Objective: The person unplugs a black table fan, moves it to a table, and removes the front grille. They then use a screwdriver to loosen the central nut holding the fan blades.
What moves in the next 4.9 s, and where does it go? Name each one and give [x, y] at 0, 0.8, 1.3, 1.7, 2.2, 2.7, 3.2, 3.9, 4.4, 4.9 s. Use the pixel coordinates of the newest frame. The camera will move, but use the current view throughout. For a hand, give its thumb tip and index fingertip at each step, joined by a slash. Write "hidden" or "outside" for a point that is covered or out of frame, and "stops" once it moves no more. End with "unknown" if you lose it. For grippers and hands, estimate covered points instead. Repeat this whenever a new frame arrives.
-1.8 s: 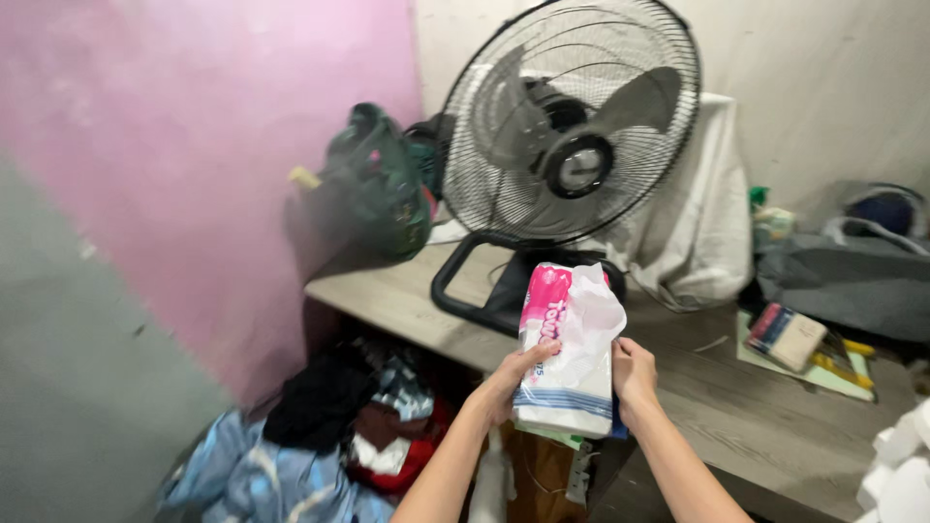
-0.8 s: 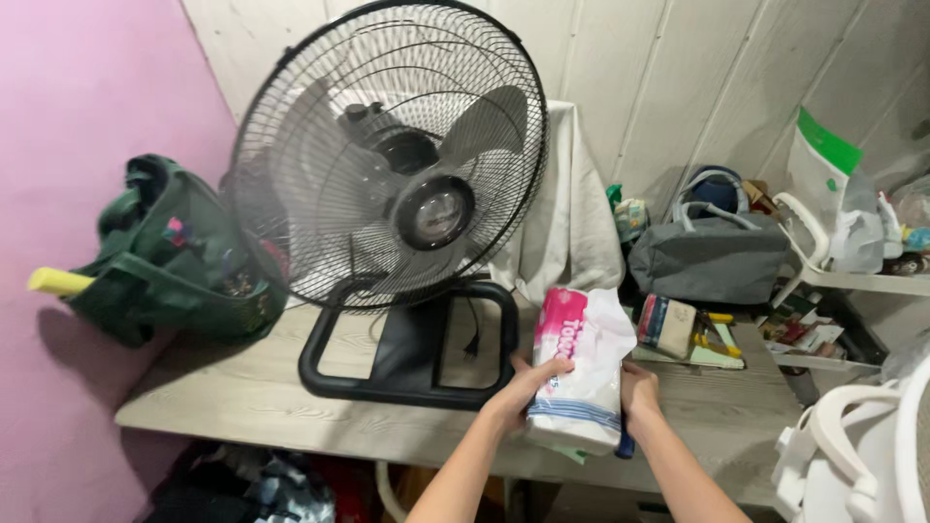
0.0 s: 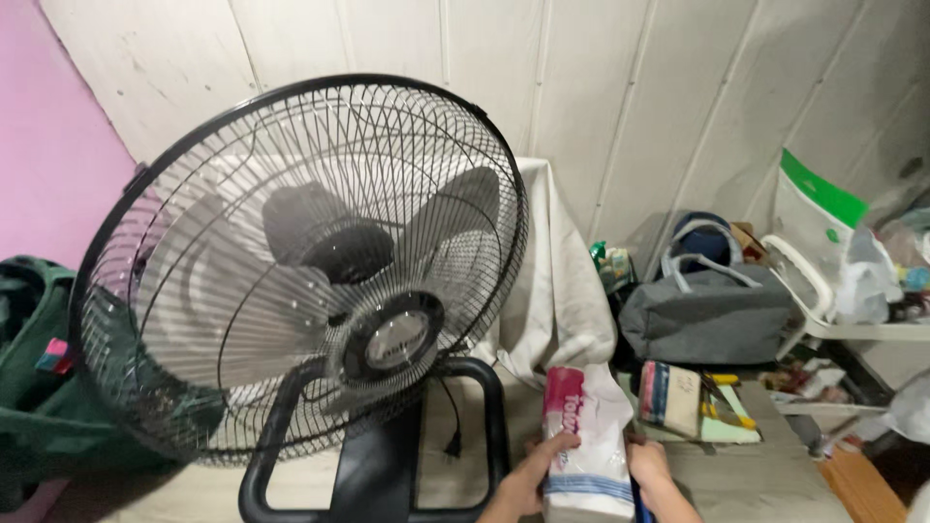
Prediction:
pink and white paper towel pack: [586, 442] [581, 403] [581, 398] [581, 400] [569, 404] [584, 400] [595, 397] [625, 404] stops
blue-handled screwdriver: [644, 511] [627, 457] [630, 450] [635, 420] [597, 442] [515, 453] [531, 432] [550, 434] [546, 460] [546, 460]
left hand: [576, 437]/[582, 440] [570, 390]/[565, 399] [570, 383]/[566, 385] [570, 392]/[551, 391] [542, 417]/[539, 413] [526, 452]/[522, 442] [538, 464]/[520, 433] [566, 471]/[532, 438] [526, 466]/[502, 441] [362, 486]/[330, 469]
right hand: [622, 437]/[614, 433] [617, 404]/[616, 397] [618, 393]/[617, 389] [625, 368]/[622, 371] [589, 381]/[597, 384] [533, 412]/[532, 408] [579, 442]/[562, 419] [614, 455]/[592, 429] [554, 442]/[557, 421] [384, 486]/[399, 444]

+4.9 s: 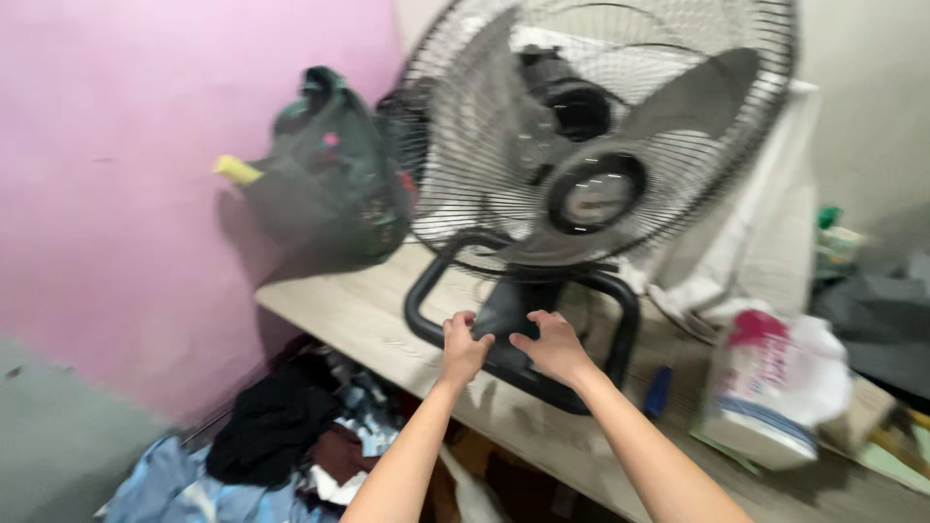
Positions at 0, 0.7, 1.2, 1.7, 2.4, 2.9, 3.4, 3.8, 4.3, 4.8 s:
green tote bag: [327, 182] [327, 182] [329, 173] [327, 168] [308, 212] [236, 281] [129, 383] [149, 452] [163, 441] [125, 447]
left hand: [490, 338]/[470, 314] [335, 268]/[289, 255] [286, 187]/[223, 182] [299, 184]/[258, 182] [244, 184]/[231, 179] [134, 255]/[120, 246] outside [25, 479]/[10, 475] [77, 468]/[46, 480] [7, 445]/outside
right hand: [515, 338]/[535, 317] [369, 290]/[400, 258] [342, 231]/[379, 197] [335, 203]/[373, 173] [339, 200]/[371, 175] [293, 208]/[304, 209] [192, 287]/[205, 283] [201, 364]/[210, 362] [204, 383]/[216, 373] [187, 364]/[198, 362]

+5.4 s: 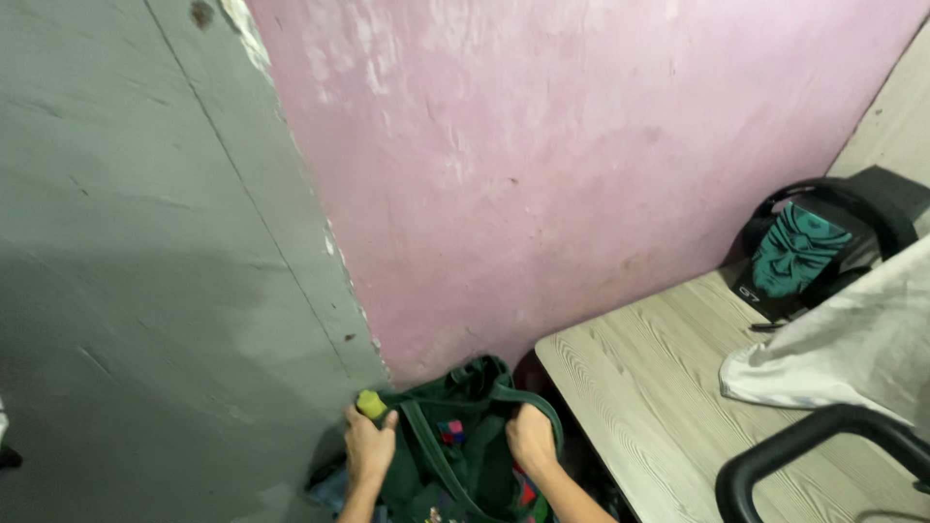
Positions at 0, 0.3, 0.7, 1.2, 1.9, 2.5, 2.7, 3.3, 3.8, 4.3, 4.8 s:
green tote bag: [458, 450] [476, 453] [468, 470] [445, 471] [452, 469] [442, 474] stops
black table fan: [828, 458] [828, 458] [828, 458] [828, 458] [828, 458] [828, 458] [828, 458] [828, 458] [828, 458] outside outside
left hand: [397, 413]/[360, 406] [416, 409]/[389, 391] [415, 419]/[371, 405] [412, 467]/[357, 451] [412, 478]/[365, 460] [508, 452]/[495, 420] [637, 482]/[643, 465] outside [912, 441]/outside unknown
right hand: [515, 418]/[521, 416] [523, 418]/[528, 419] [524, 413]/[538, 417] [471, 444]/[473, 420] [496, 463]/[491, 423] [563, 460]/[551, 421] [654, 481]/[648, 440] outside unknown

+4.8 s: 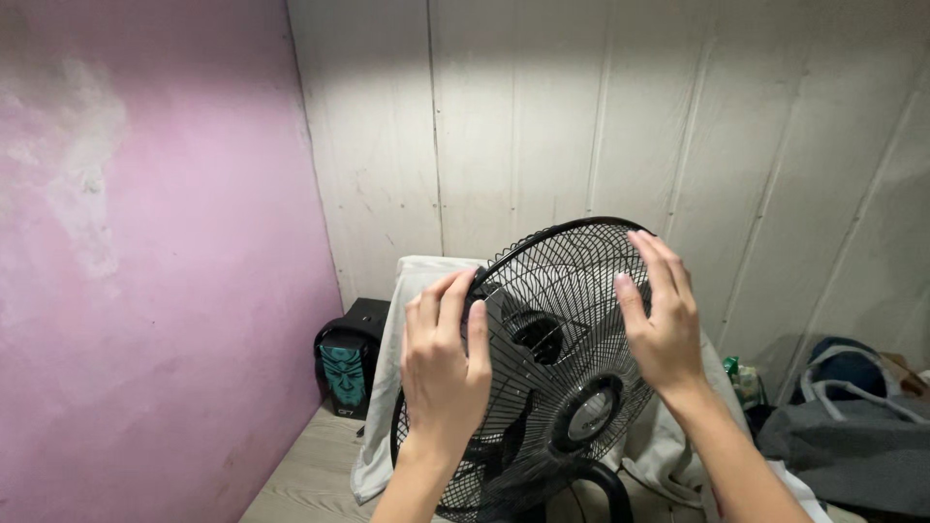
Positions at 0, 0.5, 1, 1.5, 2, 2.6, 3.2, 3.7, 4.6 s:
black table fan: [541, 378] [544, 376] [559, 376] [557, 386] [564, 377] [555, 380] [561, 381] [567, 373] [558, 377]
left hand: [478, 307]/[466, 274] [511, 252]/[511, 246] [507, 260]/[515, 255] [496, 276]/[501, 270] [493, 264]/[500, 257] [495, 262]/[479, 270] [491, 259]/[474, 278] [460, 227]/[461, 243] [412, 320]/[406, 348]
right hand: [625, 275]/[638, 236] [610, 249]/[610, 217] [578, 238]/[566, 230] [596, 225]/[569, 224] [619, 230]/[593, 226] [597, 254]/[575, 239] [504, 279]/[507, 258] stops

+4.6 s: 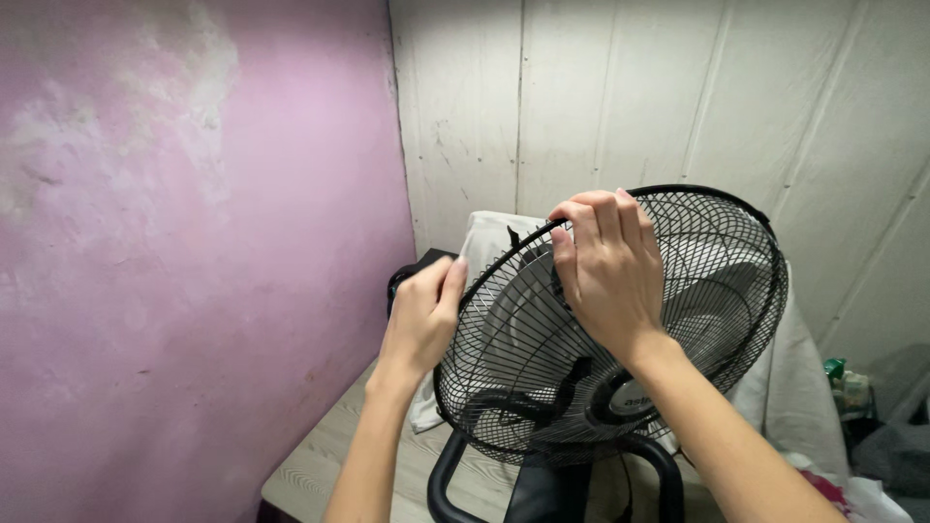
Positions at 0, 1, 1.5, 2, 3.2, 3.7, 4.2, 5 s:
black table fan: [607, 341] [606, 340] [611, 341] [603, 343] [612, 339] [612, 357] [627, 343] [616, 328]
left hand: [461, 263]/[454, 290] [432, 386]/[440, 409] [438, 386]/[446, 421] [441, 390]/[449, 423] [435, 401]/[447, 430] [425, 346]/[435, 334] [596, 263]/[570, 210] [754, 228]/[752, 181]
right hand: [555, 228]/[564, 214] [547, 236]/[550, 215] [492, 294]/[517, 235] [442, 383]/[439, 339] [440, 372]/[439, 339] [601, 290]/[588, 255] [773, 272]/[776, 231] [804, 231]/[798, 210]

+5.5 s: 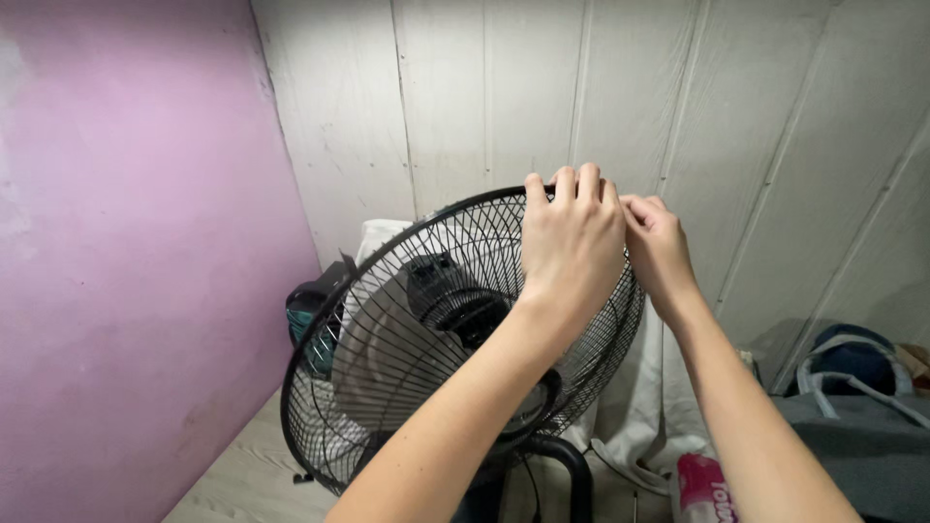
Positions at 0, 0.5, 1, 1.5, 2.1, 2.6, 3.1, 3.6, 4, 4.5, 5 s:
left hand: [599, 229]/[590, 200] [602, 220]/[593, 213] [592, 224]/[590, 213] [600, 228]/[598, 212] [599, 230]/[599, 213] [600, 231]/[605, 203] [640, 267]/[640, 218] [658, 261]/[639, 210] [667, 254]/[632, 203] [678, 263]/[640, 208] [674, 266]/[640, 210]
right hand: [616, 202]/[604, 203] [628, 201]/[601, 214] [642, 206]/[619, 220] [645, 214]/[624, 218] [646, 210]/[632, 202] [669, 279]/[652, 268] [658, 329]/[636, 322] [636, 368]/[623, 352] [626, 367]/[611, 354] [616, 383]/[604, 368] [618, 387]/[606, 383]

